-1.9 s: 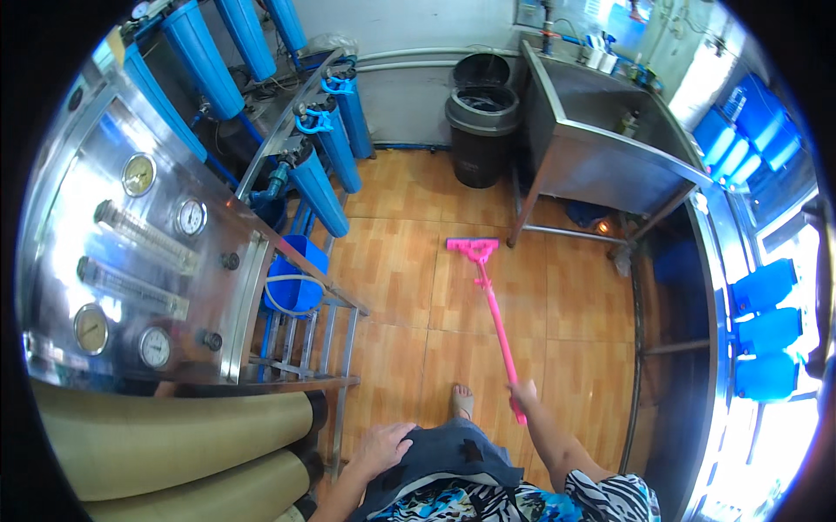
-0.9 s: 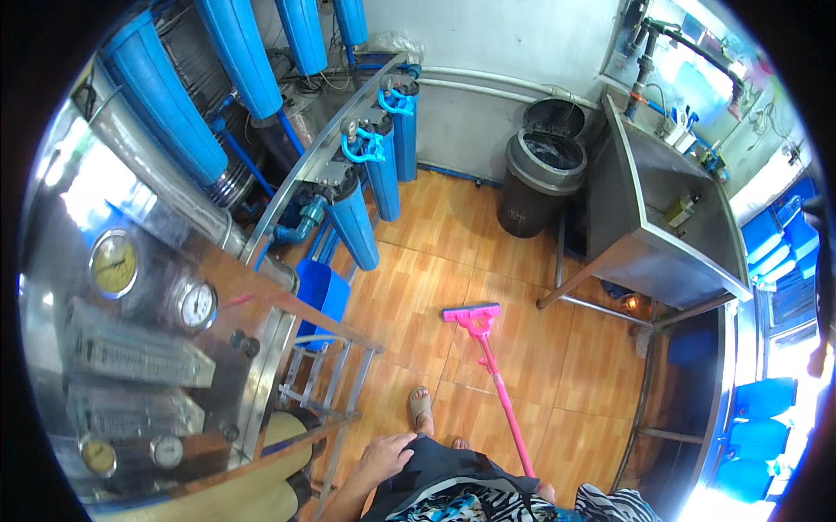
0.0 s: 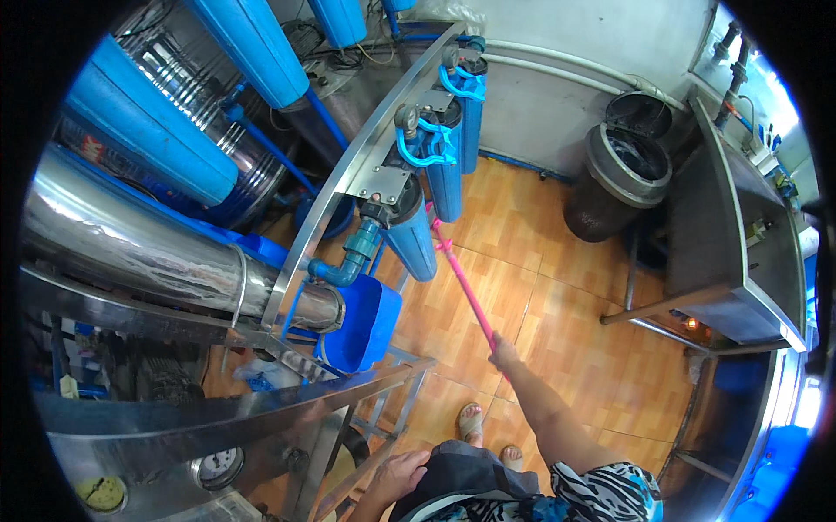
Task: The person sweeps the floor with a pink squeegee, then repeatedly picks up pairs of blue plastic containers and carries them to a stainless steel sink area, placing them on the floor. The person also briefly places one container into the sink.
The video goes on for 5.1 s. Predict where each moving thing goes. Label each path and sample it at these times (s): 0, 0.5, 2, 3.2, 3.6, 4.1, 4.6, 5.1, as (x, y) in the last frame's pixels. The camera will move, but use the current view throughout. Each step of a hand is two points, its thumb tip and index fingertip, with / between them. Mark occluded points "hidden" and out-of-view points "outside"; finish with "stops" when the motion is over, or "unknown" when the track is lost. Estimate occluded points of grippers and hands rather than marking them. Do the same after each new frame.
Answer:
pink squeegee mop: (461, 277) (500, 380) (524, 349) (599, 357) (585, 281) (487, 245) (568, 363) (546, 284)
left hand: (424, 471)/(426, 454) (469, 491)/(473, 474) (448, 461)/(450, 443) (551, 415)/(549, 398) (543, 417)/(541, 399) (532, 442)/(526, 426) (549, 423)/(546, 404) (548, 428)/(543, 409)
right hand: (492, 356)/(492, 335) (582, 462)/(579, 447) (555, 467)/(559, 475) (629, 469)/(635, 468) (642, 374)/(646, 370) (538, 301)/(540, 297) (654, 447)/(655, 445) (590, 360)/(592, 364)

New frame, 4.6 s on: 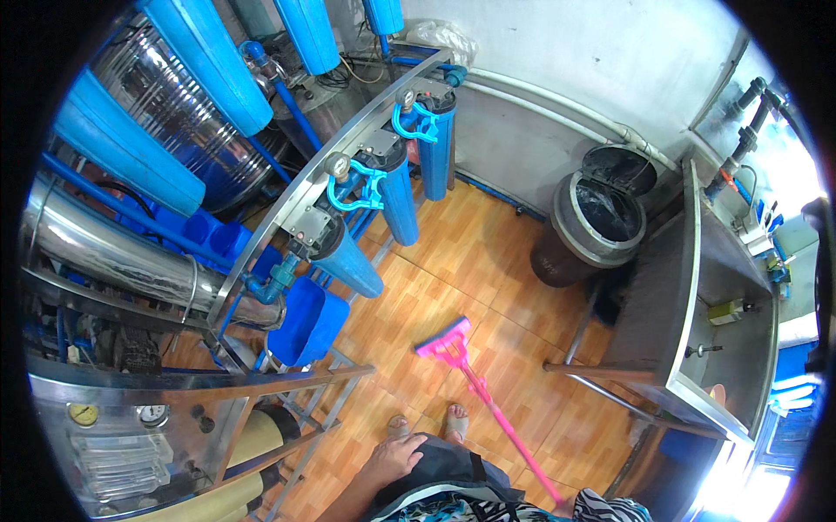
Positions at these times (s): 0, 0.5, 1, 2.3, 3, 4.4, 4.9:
pink squeegee mop: (490, 402) (473, 326) (506, 308) (491, 493) (443, 423) outside outside
left hand: (421, 456)/(424, 439) (418, 461)/(419, 443) (411, 475)/(415, 458) (367, 520)/(375, 508) (355, 521)/(362, 509) outside outside
right hand: (557, 503)/(560, 501) (501, 407)/(503, 411) (520, 376)/(524, 385) outside (461, 490)/(466, 484) outside outside

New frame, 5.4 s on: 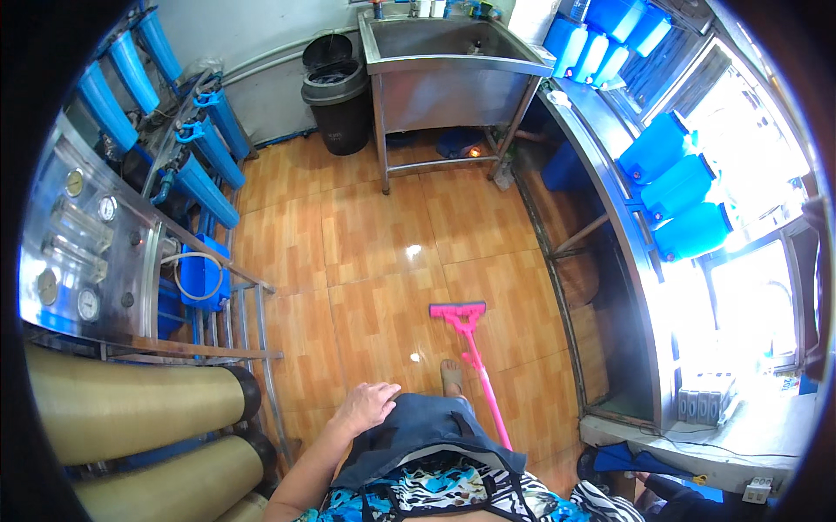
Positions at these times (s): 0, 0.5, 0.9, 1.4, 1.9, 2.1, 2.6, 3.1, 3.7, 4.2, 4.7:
pink squeegee mop: (482, 372) (478, 212) (494, 283) (485, 296) (435, 200) (443, 234) (498, 415) (475, 436) (389, 427) (523, 457) (482, 330)
left hand: (394, 404)/(397, 390) (426, 381)/(425, 365) (457, 366)/(458, 350) (454, 362)/(454, 349) (423, 392)/(417, 379) (429, 392)/(425, 378) (383, 443)/(385, 429) (362, 478)/(360, 462) (390, 493)/(390, 477) (439, 481)/(444, 467) (424, 498)/(424, 483)
right hand: (512, 480)/(518, 487) (485, 246)/(485, 249) (528, 375)/(530, 360) (533, 390)/(538, 393) (444, 246)/(443, 245) (466, 298)/(463, 293) (559, 504)/(566, 506) (558, 485)/(567, 481) (450, 449)/(451, 448) outside (492, 373)/(491, 377)

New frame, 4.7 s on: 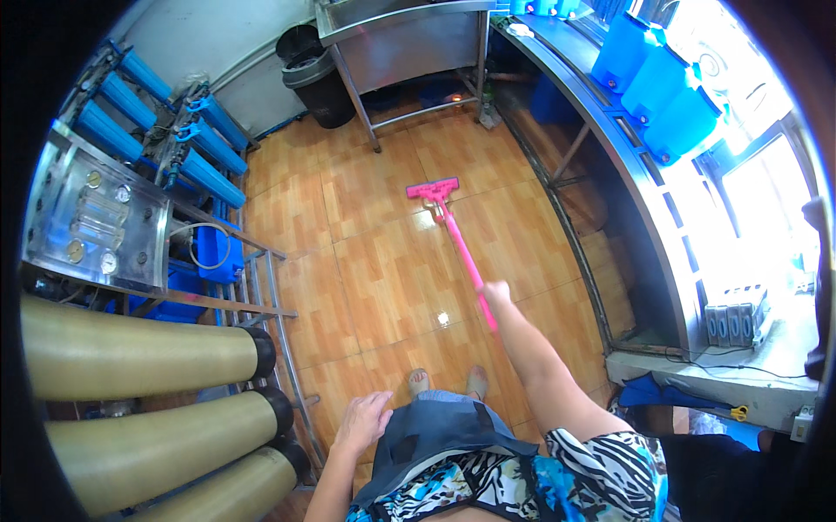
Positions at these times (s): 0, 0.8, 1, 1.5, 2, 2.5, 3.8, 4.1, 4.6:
pink squeegee mop: (461, 245) (509, 428) (523, 414) (585, 301) (567, 443) (513, 493) (474, 503) (484, 519) (372, 514)
left hand: (390, 413)/(389, 395) (415, 400)/(426, 385) (429, 414)/(444, 403) (457, 425)/(468, 409) (440, 469)/(450, 458) (403, 503)/(412, 495) outside outside outside
right hand: (479, 289)/(479, 294) outside (489, 517)/outside (580, 353)/(579, 363) (538, 509)/(539, 516) outside outside outside outside

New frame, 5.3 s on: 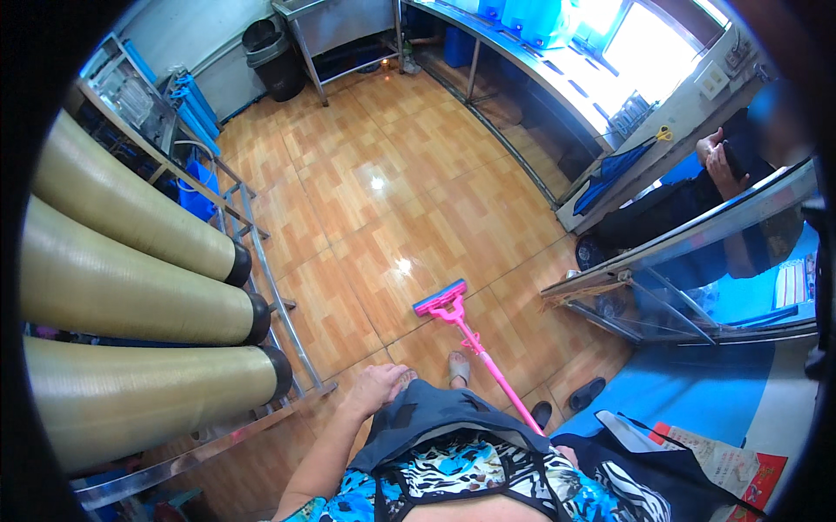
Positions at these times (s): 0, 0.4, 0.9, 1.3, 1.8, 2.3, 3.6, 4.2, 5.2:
pink squeegee mop: (486, 361) (443, 286) (460, 297) (567, 383) (631, 413) (629, 421) hidden hidden hidden
left hand: (400, 388)/(405, 370) (391, 395)/(393, 377) (387, 397)/(395, 382) (418, 404)/(429, 389) (475, 420)/(484, 407) (473, 422)/(479, 409) outside outside (148, 498)/(145, 494)
right hand: (544, 445)/(554, 449) (483, 360)/(492, 365) (511, 345)/(521, 346) (624, 421)/(634, 415) (681, 443)/(689, 434) (662, 425)/(669, 417) (265, 489)/(272, 478) (236, 515)/(238, 507) (139, 465)/(142, 460)

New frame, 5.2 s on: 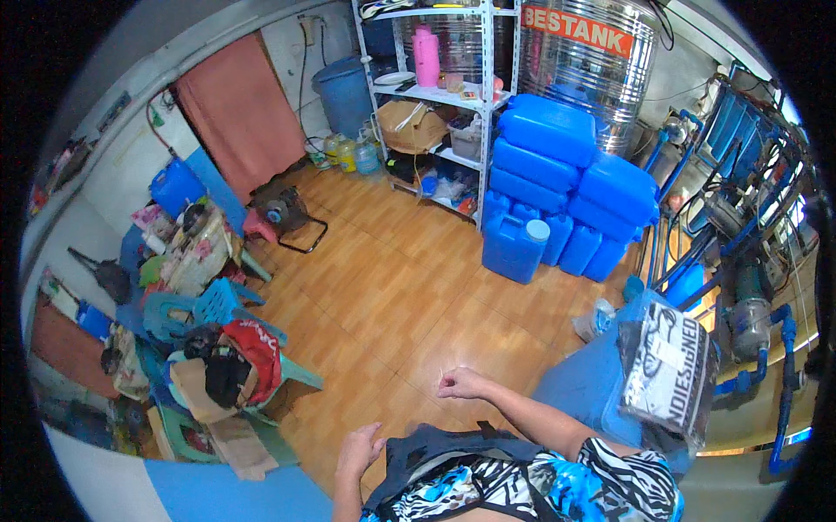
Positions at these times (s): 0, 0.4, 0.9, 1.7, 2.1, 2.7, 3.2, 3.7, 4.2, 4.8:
blue plastic water container: (549, 128) (549, 128) (549, 128) (548, 143) (550, 119) (576, 185) (566, 244) (579, 238) (573, 239) (557, 245)
left hand: (384, 442)/(379, 425) (379, 327)/(381, 315) (449, 234)/(456, 227) (507, 122)/(500, 130) (512, 130)/(516, 127) (554, 174)/(561, 174) (602, 188)/(609, 178) (587, 189)/(612, 183) (582, 173)/(608, 177) (635, 234)/(634, 228)
right hand: (438, 395)/(445, 393) (472, 339)/(479, 347) (512, 279)/(512, 287) (537, 172)/(540, 174) (516, 114)/(521, 111) (555, 162)/(559, 166) (559, 247)/(557, 250) (573, 244)/(567, 249) (558, 244)/(555, 251) (534, 251)/(533, 261)

